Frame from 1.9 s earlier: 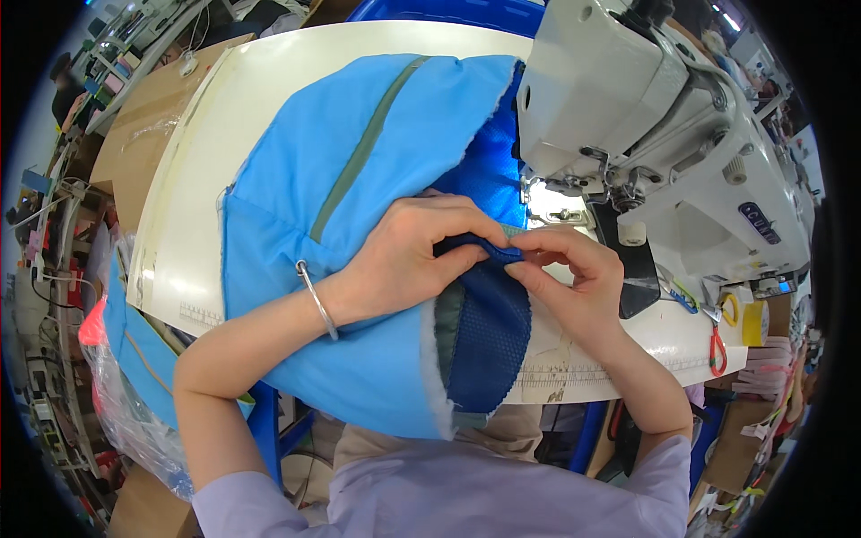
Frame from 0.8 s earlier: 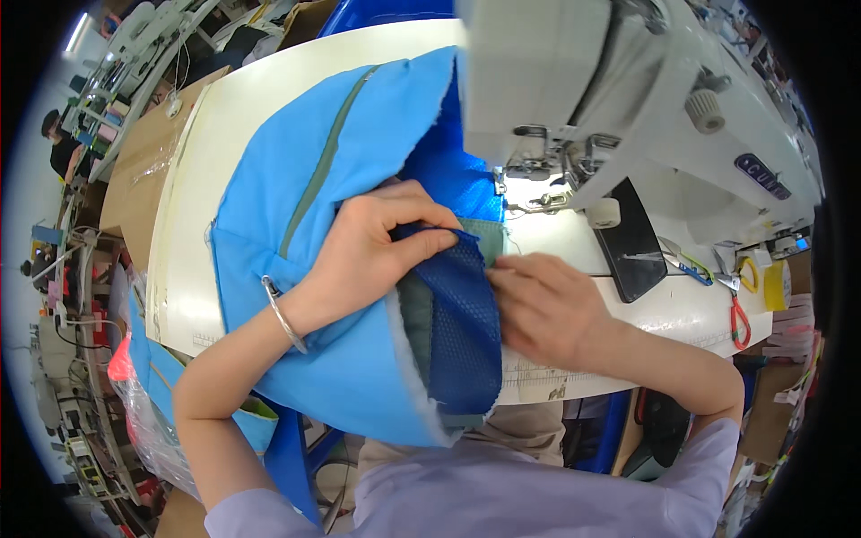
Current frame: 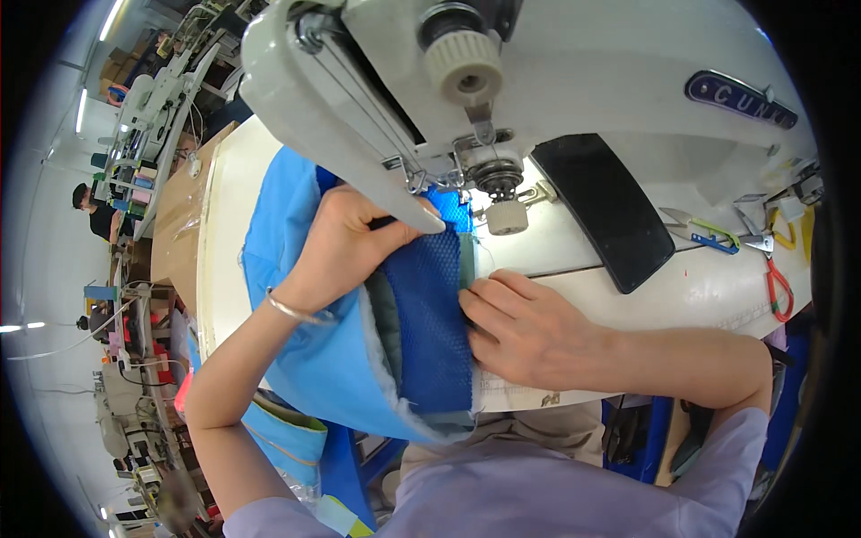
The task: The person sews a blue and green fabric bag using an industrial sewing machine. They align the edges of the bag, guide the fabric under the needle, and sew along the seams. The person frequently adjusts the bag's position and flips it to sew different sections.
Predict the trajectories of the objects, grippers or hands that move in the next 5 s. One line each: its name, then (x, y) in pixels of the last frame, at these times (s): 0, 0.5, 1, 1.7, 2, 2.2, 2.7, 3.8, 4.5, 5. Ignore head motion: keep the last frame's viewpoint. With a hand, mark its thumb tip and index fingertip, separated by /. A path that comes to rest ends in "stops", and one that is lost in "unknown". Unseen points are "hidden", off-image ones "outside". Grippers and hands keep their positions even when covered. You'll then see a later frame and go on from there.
blue and green fabric bag: (363, 296) (361, 296) (362, 295) (365, 297) (360, 293) (359, 279) (360, 271) (356, 266) (361, 271) (358, 288)
left hand: (422, 229)/(427, 216) (438, 233)/(441, 214) (438, 234)/(440, 222) (443, 238)/(440, 230) (449, 235)/(446, 221) (454, 235)/(452, 223) (437, 248)/(455, 226) (436, 228)/(453, 208) (439, 221)/(459, 200) (415, 246)/(441, 205)
right hand: (486, 343)/(488, 327) (487, 347)/(490, 331) (485, 348)/(482, 330) (486, 350)/(482, 331) (498, 276)/(497, 256) (490, 270)/(484, 241) (485, 265)/(479, 223) (495, 257)/(475, 231) (493, 251)/(475, 224) (498, 243)/(484, 220)

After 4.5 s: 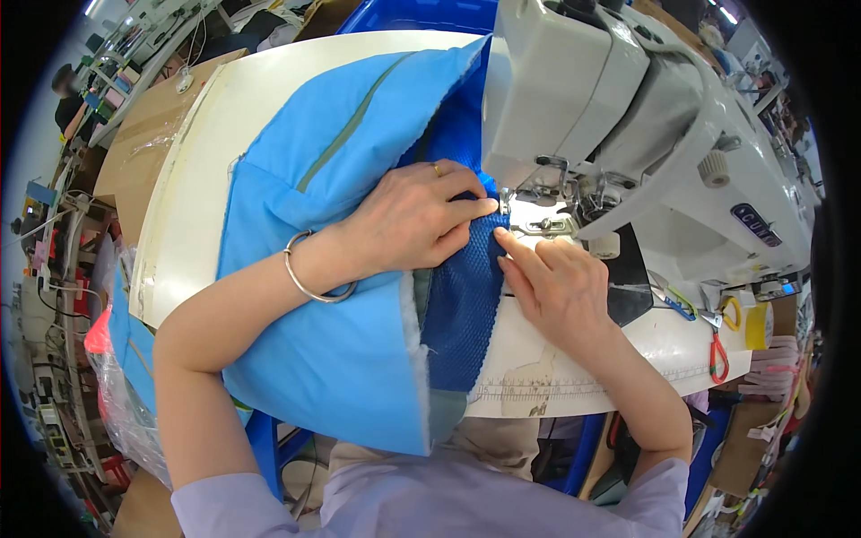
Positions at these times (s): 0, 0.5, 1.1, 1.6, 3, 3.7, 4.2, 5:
blue and green fabric bag: (363, 246) (359, 263) (345, 324) (356, 332) (377, 325) (370, 313) (370, 315) (353, 309)
left hand: (463, 221)/(491, 208) (430, 237)/(471, 206) (438, 314)/(480, 283) (430, 270)/(486, 278) (438, 302)/(456, 311) (432, 300)/(471, 307) (431, 299)/(463, 300) (455, 307)/(437, 299)
right hand: (502, 264)/(498, 235) (514, 258)/(510, 234) (407, 424)/(403, 400) (376, 472)/(410, 484) (465, 412)/(477, 390) (469, 395)/(476, 360) (468, 394)/(474, 357) (466, 376)/(465, 341)

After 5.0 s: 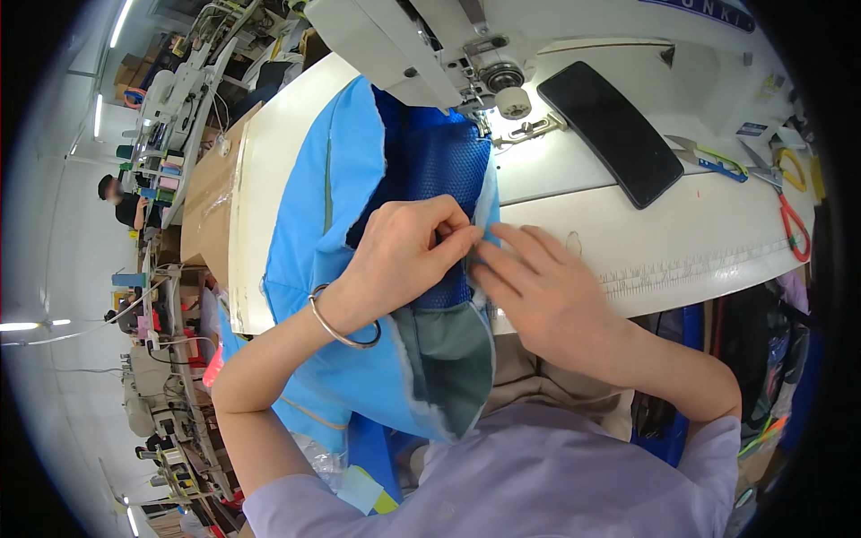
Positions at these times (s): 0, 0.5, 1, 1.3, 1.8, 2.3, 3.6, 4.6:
blue and green fabric bag: (379, 258) (380, 253) (375, 245) (378, 239) (384, 240) (386, 241) (383, 234) (395, 241)
left hand: (472, 234)/(457, 232) (480, 226)/(465, 244) (470, 229)/(457, 233) (461, 231)/(445, 234) (466, 238)/(450, 241) (465, 242)/(451, 243) (480, 210)/(504, 180) (450, 204)/(487, 178)
right hand: (502, 298)/(487, 261) (527, 268)/(505, 234) (512, 267)/(497, 244) (516, 274)/(501, 245) (505, 318)/(499, 284) (503, 327)/(499, 291) (530, 286)/(526, 248) (512, 290)/(508, 266)

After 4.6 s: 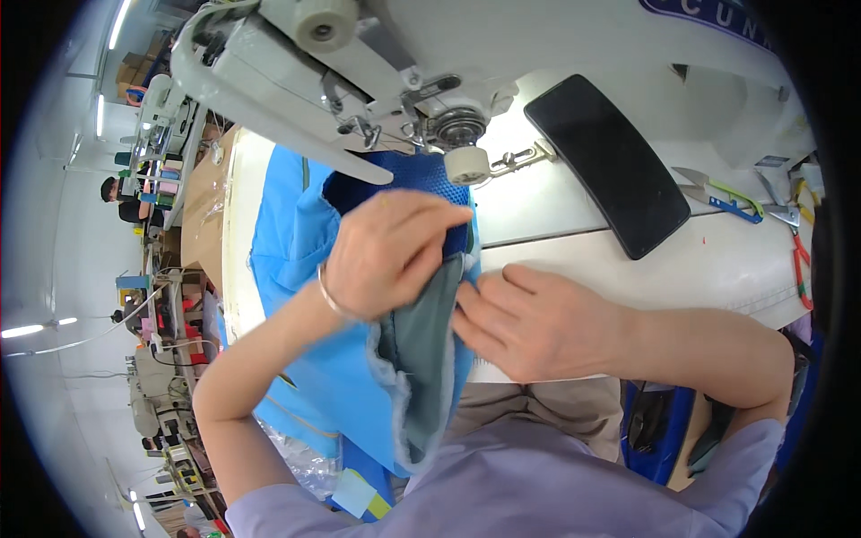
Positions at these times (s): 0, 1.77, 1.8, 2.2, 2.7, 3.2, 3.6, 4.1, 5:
blue and green fabric bag: (366, 282) (360, 274) (359, 273) (357, 250) (359, 237) (358, 238) (353, 227) (352, 223) (351, 219)
left hand: (426, 238)/(465, 213) (436, 283)/(466, 257) (437, 282)/(467, 255) (446, 276)/(471, 245) (439, 224)/(458, 203) (438, 235)/(468, 209) (445, 220)/(476, 195) (452, 200)/(474, 187) (434, 189)/(464, 176)
right hand: (488, 333)/(483, 309) (497, 340)/(487, 320) (498, 339)/(487, 320) (493, 333)/(488, 311) (508, 254)/(496, 204) (500, 280)/(491, 249) (506, 276)/(493, 258) (492, 332)/(465, 299) (500, 314)/(475, 291)

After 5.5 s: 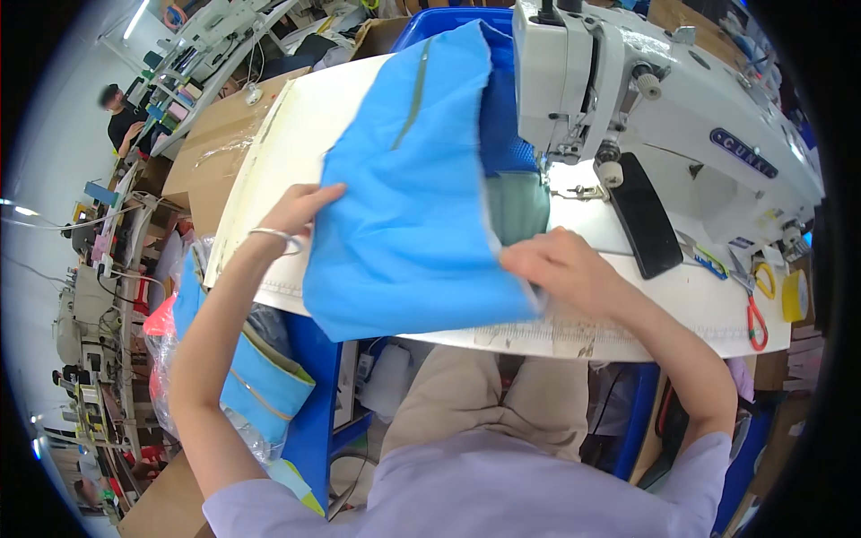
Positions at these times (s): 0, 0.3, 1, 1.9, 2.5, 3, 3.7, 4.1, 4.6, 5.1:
blue and green fabric bag: (424, 199) (360, 175) (418, 252) (437, 270) (435, 269) (436, 242) (448, 245) (443, 254) (445, 260) (448, 253)
left hand: (336, 177)/(332, 193) (124, 110)/(160, 83) (483, 288)/(525, 283) (493, 323)/(507, 329) (490, 267)/(531, 259) (496, 237)/(534, 234) (480, 295)/(515, 287) (514, 276)/(538, 273) (496, 325)/(506, 325) (491, 305)/(533, 285)
right hand: (497, 273)/(511, 264) (459, 319)/(470, 313) (443, 433)/(450, 421) (456, 482)/(455, 473) (478, 478)/(490, 475) (490, 449)/(500, 440) (487, 412)/(491, 381) (476, 455)/(483, 451) (475, 460)/(475, 447) (481, 459)/(477, 444)

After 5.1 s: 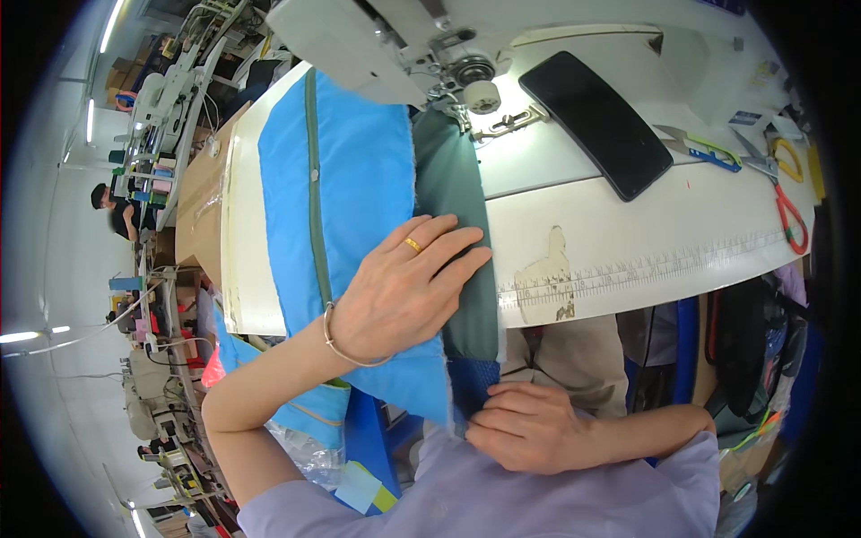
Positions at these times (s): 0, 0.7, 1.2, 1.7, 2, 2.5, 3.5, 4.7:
blue and green fabric bag: (382, 246) (364, 210) (356, 178) (326, 173) (293, 276) (353, 276) (380, 254) (382, 265)
left hand: (448, 282)/(484, 250) (457, 247)/(482, 225) (384, 129)/(409, 115) (216, 108)/(236, 117) (188, 403)/(188, 377) (402, 342)/(421, 313) (449, 186)/(469, 183) (497, 296)/(502, 234)
right hand: (480, 441)/(469, 427) (500, 392)/(500, 380) (499, 304)/(500, 283) (488, 289)/(489, 228) (435, 363)/(397, 313) (444, 437)/(443, 423) (448, 479)/(455, 470) (453, 466)/(462, 461)

